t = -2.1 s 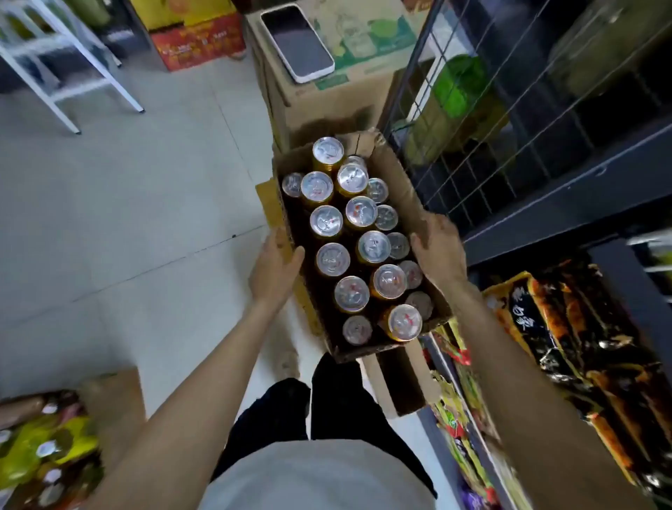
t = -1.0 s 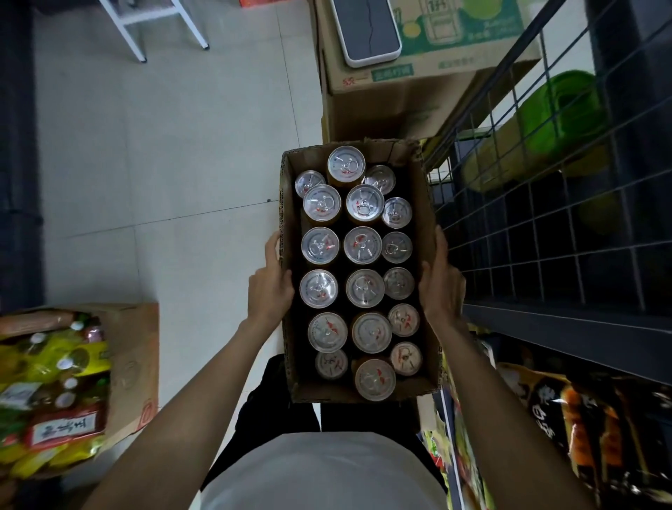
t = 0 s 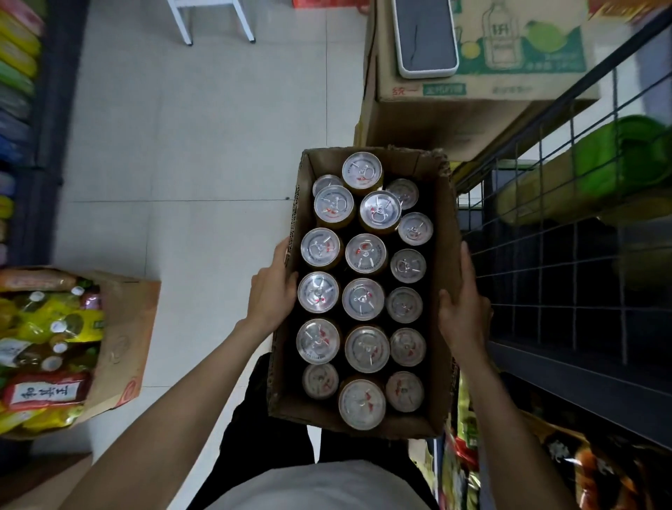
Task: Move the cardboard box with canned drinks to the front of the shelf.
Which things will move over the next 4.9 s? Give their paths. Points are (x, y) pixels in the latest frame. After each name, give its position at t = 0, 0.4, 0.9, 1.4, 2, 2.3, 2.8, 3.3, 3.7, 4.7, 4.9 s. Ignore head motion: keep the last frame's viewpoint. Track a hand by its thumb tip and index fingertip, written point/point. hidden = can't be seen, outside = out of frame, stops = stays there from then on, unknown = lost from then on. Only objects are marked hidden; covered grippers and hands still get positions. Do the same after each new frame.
open cardboard box of cans: (365, 291) (305, 287) (148, 214) (88, 65) outside outside outside outside outside outside outside
left hand: (293, 270)/(290, 233) (225, 266)/(220, 231) (54, 176)/(57, 138) outside outside outside outside outside outside outside outside
right hand: (441, 289)/(469, 241) (384, 279)/(404, 224) (225, 210)/(237, 151) (146, 39)/outside outside outside outside outside outside outside outside

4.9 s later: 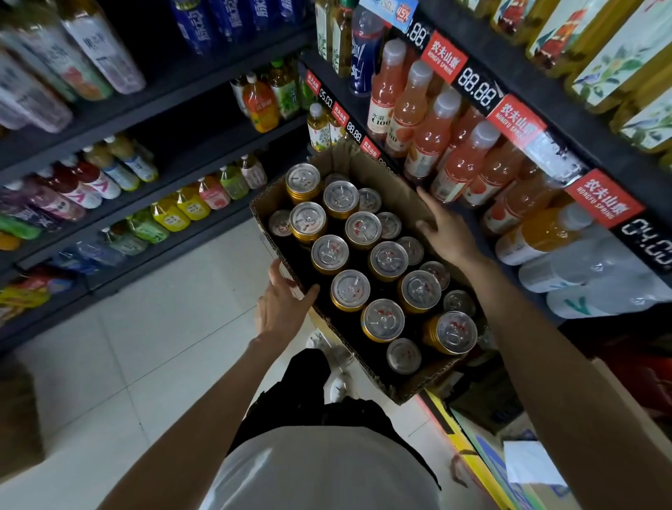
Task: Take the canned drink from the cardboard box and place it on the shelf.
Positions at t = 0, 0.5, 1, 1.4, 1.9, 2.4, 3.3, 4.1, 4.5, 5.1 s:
open cardboard box of cans: (370, 271) (370, 270) (361, 261) stops
gold Red Bull can: (303, 182) (303, 182) (303, 182) (304, 184) (305, 186) (315, 104) hidden hidden hidden outside
gold Red Bull can: (340, 198) (340, 198) (340, 198) (340, 198) (339, 198) (374, 147) hidden hidden hidden hidden
left hand: (314, 282)/(277, 260) (286, 284)/(296, 275) (292, 280)/(300, 277) (317, 203)/(338, 188) (294, 205)/(329, 169) (311, 102)/(330, 88) unknown
right hand: (416, 223)/(418, 187) (376, 311)/(373, 306) (356, 332)/(367, 315) (367, 277)/(387, 252) (340, 225)/(347, 177) (366, 146)/(408, 137) unknown

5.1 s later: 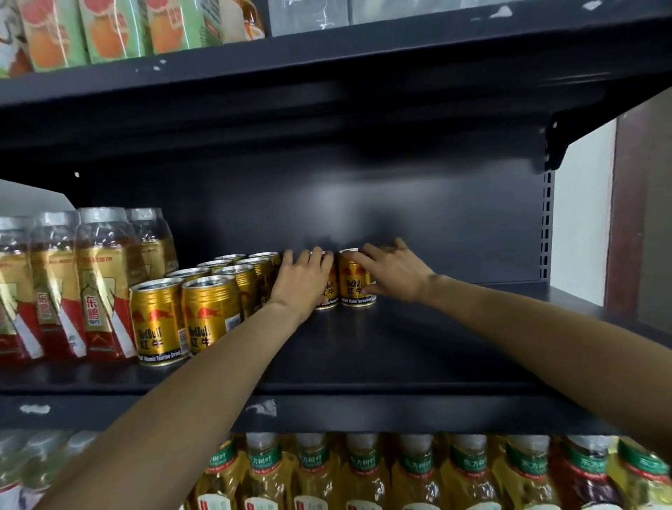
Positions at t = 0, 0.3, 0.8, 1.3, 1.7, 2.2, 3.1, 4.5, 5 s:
gold Red Bull can: (324, 281) (313, 277) (301, 275) stops
gold Red Bull can: (357, 278) (343, 276) (333, 275) (329, 266) stops
gold Red Bull can: outside outside outside outside outside outside outside (375, 277) (370, 274)
gold Red Bull can: outside outside outside outside outside outside outside (413, 277) (404, 273)
left hand: (325, 291)/(327, 244) (302, 279)/(311, 245) (309, 288)/(301, 244) (351, 318)/(356, 313) outside outside outside (390, 271)/(362, 233) (374, 287)/(380, 236)
right hand: (362, 287)/(344, 246) (346, 284)/(329, 245) (336, 287)/(320, 246) (386, 309)/(378, 296) outside outside outside (400, 278)/(422, 241) (408, 286)/(395, 242)

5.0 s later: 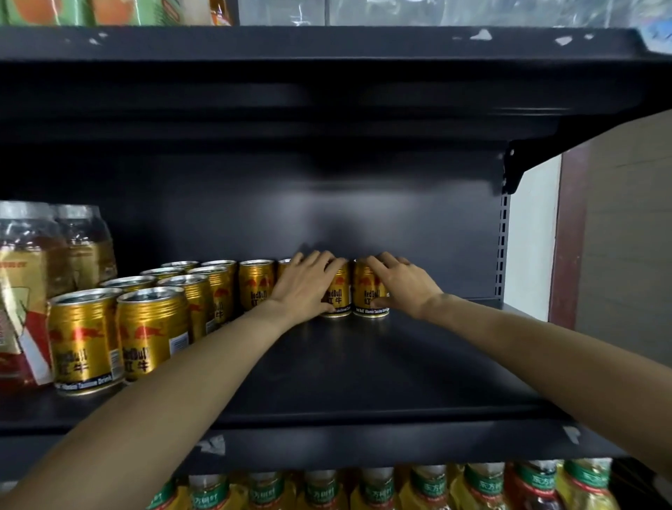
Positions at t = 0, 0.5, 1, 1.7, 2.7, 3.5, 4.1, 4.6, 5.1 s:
gold Red Bull can: (370, 288) (369, 286) (385, 290) stops
gold Red Bull can: outside outside outside outside hidden (423, 329) (424, 320) (421, 295) (410, 285)
gold Red Bull can: hidden hidden hidden outside hidden (496, 316) (482, 321) (465, 294) (449, 286)
left hand: (339, 301)/(347, 249) (342, 298)/(346, 248) (410, 413)/(412, 399) outside outside (430, 292)/(404, 269) (439, 325)/(411, 275) (424, 300)/(417, 255) (416, 289)/(409, 250)
right hand: (373, 302)/(361, 255) (372, 303)/(363, 248) (445, 421)/(432, 394) outside outside (481, 295)/(485, 267) (456, 323)/(468, 270) (451, 297)/(462, 253) (437, 287)/(448, 255)

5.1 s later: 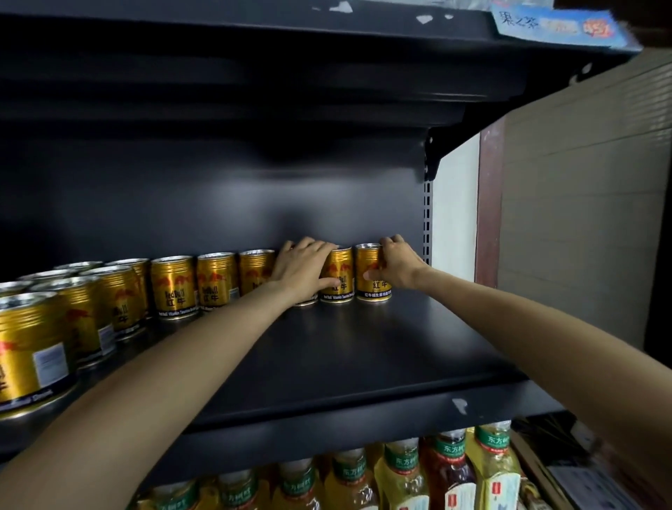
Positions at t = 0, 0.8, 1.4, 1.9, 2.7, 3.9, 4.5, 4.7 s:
gold Red Bull can: (336, 274) (339, 274) (292, 293) stops
gold Red Bull can: (373, 272) (372, 270) (345, 289) stops
gold Red Bull can: hidden hidden hidden hidden hidden outside (169, 333) (159, 343)
gold Red Bull can: hidden hidden hidden hidden hidden outside (252, 328) (255, 327)
left hand: (343, 278)/(336, 239) (343, 281)/(339, 234) (337, 406)/(347, 390) outside unknown
right hand: (363, 274)/(375, 243) (374, 281)/(366, 234) (417, 439)/(405, 416) outside unknown

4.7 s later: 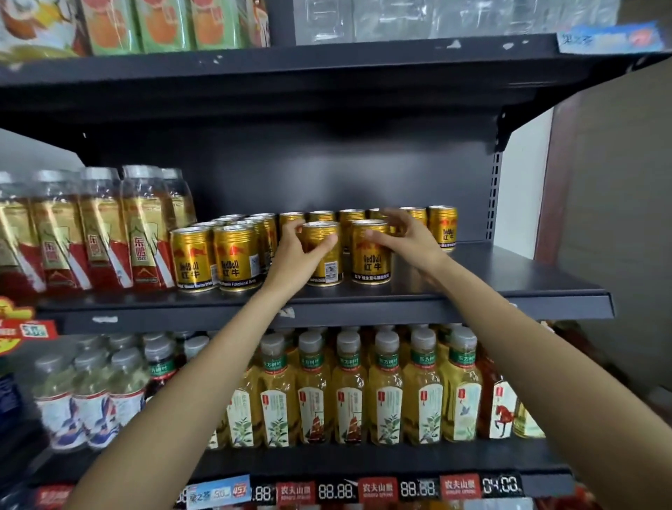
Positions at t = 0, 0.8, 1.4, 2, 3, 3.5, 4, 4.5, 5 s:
gold Red Bull can: (320, 253) (320, 242) (306, 238) (297, 236) (304, 235) (299, 260) hidden hidden hidden
gold Red Bull can: (371, 251) (363, 241) (337, 238) (326, 237) (326, 239) (326, 239) hidden hidden hidden
left hand: (333, 233)/(306, 217) (328, 247)/(321, 211) (313, 254)/(305, 209) (295, 257)/(302, 208) (313, 237)/(305, 196) (330, 379)/(337, 366) outside outside outside
right hand: (366, 233)/(380, 212) (348, 247)/(366, 205) (322, 240)/(337, 207) (321, 241)/(334, 209) (337, 244)/(344, 206) (409, 405)/(405, 394) outside outside outside

